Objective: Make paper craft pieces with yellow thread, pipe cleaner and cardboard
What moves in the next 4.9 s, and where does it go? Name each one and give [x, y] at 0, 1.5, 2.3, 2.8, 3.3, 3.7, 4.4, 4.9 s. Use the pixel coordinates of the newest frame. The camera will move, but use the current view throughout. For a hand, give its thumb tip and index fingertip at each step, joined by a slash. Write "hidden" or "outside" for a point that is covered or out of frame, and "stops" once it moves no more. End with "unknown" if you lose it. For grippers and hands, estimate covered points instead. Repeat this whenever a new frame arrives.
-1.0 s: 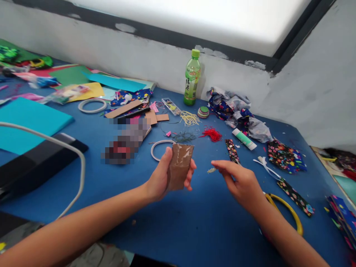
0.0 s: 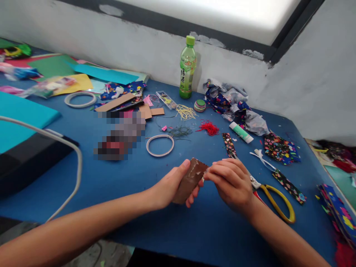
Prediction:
brown cardboard rectangle: [189, 181] [188, 182] [188, 197] [190, 199] [187, 200] [186, 204] [188, 204] [183, 208]
crumpled scrap of clear tape: hidden [204, 182] [205, 176] [206, 174] [215, 164] [199, 179] [206, 174] [199, 179]
left hand: [188, 152]/[199, 179] [194, 158]/[201, 192] [195, 165]/[207, 207] [199, 168]/[201, 209] [197, 164]/[201, 209] [195, 165]/[199, 212] [203, 175]/[198, 216] [196, 167]/[199, 217]
right hand: [208, 178]/[202, 178] [212, 185]/[203, 187] [213, 177]/[204, 177] [205, 171]/[207, 178] [219, 165]/[214, 165] [207, 180]/[199, 182] [207, 167]/[207, 177] [206, 184]/[197, 185]

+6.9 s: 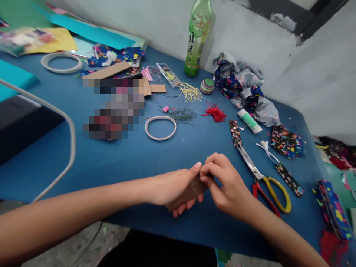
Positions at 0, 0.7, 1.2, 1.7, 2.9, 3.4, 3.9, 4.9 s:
brown cardboard rectangle: [187, 194] [188, 187] [183, 195] [185, 195] [189, 178] [189, 171] [186, 178] [189, 181]
crumpled scrap of clear tape: hidden [197, 170] hidden hidden [194, 171] [206, 164] [195, 169] [208, 165]
left hand: [204, 159]/[200, 200] [199, 148]/[205, 198] [201, 156]/[202, 203] [205, 158]/[201, 203] [197, 150]/[198, 187] [193, 143]/[200, 176] [196, 149]/[197, 188] [194, 153]/[202, 187]
right hand: [206, 175]/[202, 181] [211, 173]/[199, 174] [204, 181]/[196, 185] [202, 177]/[200, 184] [200, 172]/[193, 173] [211, 166]/[207, 167] [203, 167]/[196, 171] [208, 165]/[209, 168]

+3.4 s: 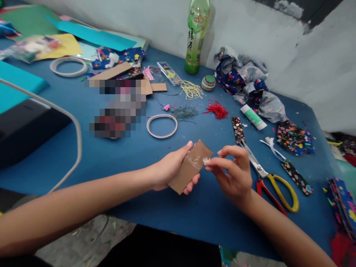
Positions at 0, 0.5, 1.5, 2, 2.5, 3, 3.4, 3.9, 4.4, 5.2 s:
brown cardboard rectangle: [190, 168] [187, 175] [189, 178] [188, 173] [188, 174] [188, 170] [189, 167] [187, 176] [187, 179] [191, 166]
crumpled scrap of clear tape: [206, 161] [195, 166] [208, 161] [196, 162] [197, 170] [210, 167] [202, 146] [199, 164] [210, 170] [204, 153]
left hand: [193, 140]/[201, 173] [196, 147]/[197, 185] [195, 150]/[202, 184] [195, 148]/[200, 175] [196, 148]/[200, 175] [193, 145]/[203, 171] [194, 141]/[203, 170] [196, 149]/[197, 187] [195, 149]/[197, 193] [192, 137]/[208, 171]
right hand: [211, 163]/[207, 163] [203, 164]/[197, 167] [208, 161]/[209, 165] [202, 168]/[196, 167] [202, 168]/[197, 173] [210, 164]/[211, 171] [206, 160]/[199, 148] [208, 164]/[200, 167] [210, 166]/[213, 174] [213, 169]/[207, 150]

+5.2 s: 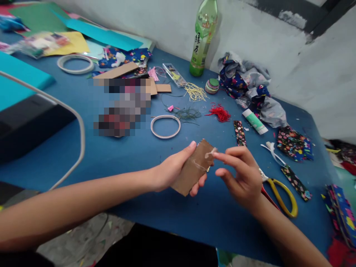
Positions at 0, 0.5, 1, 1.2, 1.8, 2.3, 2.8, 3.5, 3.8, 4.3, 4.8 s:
brown cardboard rectangle: [194, 168] [197, 168] [197, 170] [195, 170] [188, 152] [195, 167] [193, 167] [192, 158] [193, 163] [192, 166] [194, 162]
crumpled scrap of clear tape: [209, 155] [205, 161] [202, 166] [201, 169] [204, 170] [199, 162] [207, 154] [217, 141] [200, 159] [197, 162] [205, 164]
left hand: [197, 139]/[211, 173] [200, 142]/[210, 173] [199, 149]/[203, 182] [199, 149]/[202, 179] [186, 124]/[205, 149] [196, 142]/[210, 172] [197, 145]/[198, 182] [189, 133]/[208, 157] [192, 137]/[206, 168] [197, 143]/[200, 175] [193, 138]/[205, 168]
right hand: [217, 171]/[212, 152] [212, 167]/[205, 164] [206, 170]/[200, 168] [209, 169]/[202, 172] [209, 172]/[203, 171] [206, 169]/[198, 167] [203, 166]/[195, 166] [210, 164]/[211, 152] [207, 162]/[200, 161] [204, 163]/[197, 165] [208, 162]/[207, 169]

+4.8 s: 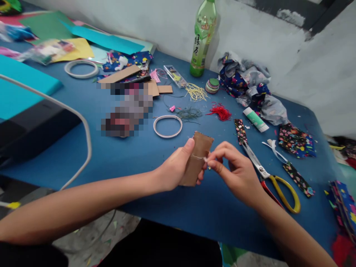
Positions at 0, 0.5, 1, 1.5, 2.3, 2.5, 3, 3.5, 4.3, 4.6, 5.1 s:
brown cardboard rectangle: [196, 159] [194, 160] [191, 146] [195, 157] [198, 157] [194, 152] [196, 160] [191, 160] stops
crumpled scrap of clear tape: [206, 160] [200, 156] [196, 174] [203, 154] [195, 178] [197, 209] [208, 148] [206, 149] [204, 139] [205, 143] [211, 151]
left hand: [194, 136]/[206, 165] [193, 137]/[206, 165] [187, 132]/[202, 151] [191, 136]/[209, 158] [187, 171]/[204, 164] [184, 165]/[201, 159] [205, 146]/[205, 140] [206, 155]/[212, 143] [208, 140]/[203, 115] [207, 141]/[204, 146] [209, 152]/[207, 161]
right hand: [209, 159]/[208, 165] [208, 159]/[201, 159] [204, 170]/[196, 176] [203, 164]/[204, 156] [199, 178]/[198, 187] [206, 202]/[208, 215] [235, 147]/[211, 150] [225, 141]/[210, 150] [227, 139]/[221, 154] [220, 149]/[230, 164] [215, 154]/[211, 154]

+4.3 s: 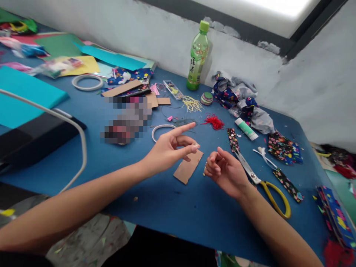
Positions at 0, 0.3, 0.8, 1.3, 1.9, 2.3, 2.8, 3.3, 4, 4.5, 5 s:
small folded yellow thread: [205, 171] [205, 171] [205, 171] [205, 171] [205, 171] [205, 171] [205, 171] [205, 171] [194, 152] [193, 151] [192, 149]
crumpled scrap of clear tape: [197, 147] [198, 150] [203, 158] [203, 160] [202, 163] [202, 166] hidden hidden hidden hidden hidden
left hand: [200, 148]/[197, 125] [200, 149]/[197, 153] [202, 158]/[200, 168] [189, 158]/[187, 162] [197, 147]/[196, 148] [209, 167]/[206, 166] [202, 151]/[200, 153] [190, 156]/[189, 155] [190, 163]/[190, 155] [187, 161]/[189, 153] [187, 161]/[189, 153]
right hand: [217, 147]/[212, 160] [211, 155]/[220, 169] [207, 160]/[203, 160] [200, 171]/[196, 169] [196, 170]/[190, 164] [200, 170]/[201, 162] [212, 162]/[213, 156] [221, 154]/[218, 150] [192, 158]/[189, 160] [190, 155]/[186, 158] [192, 150]/[199, 153]

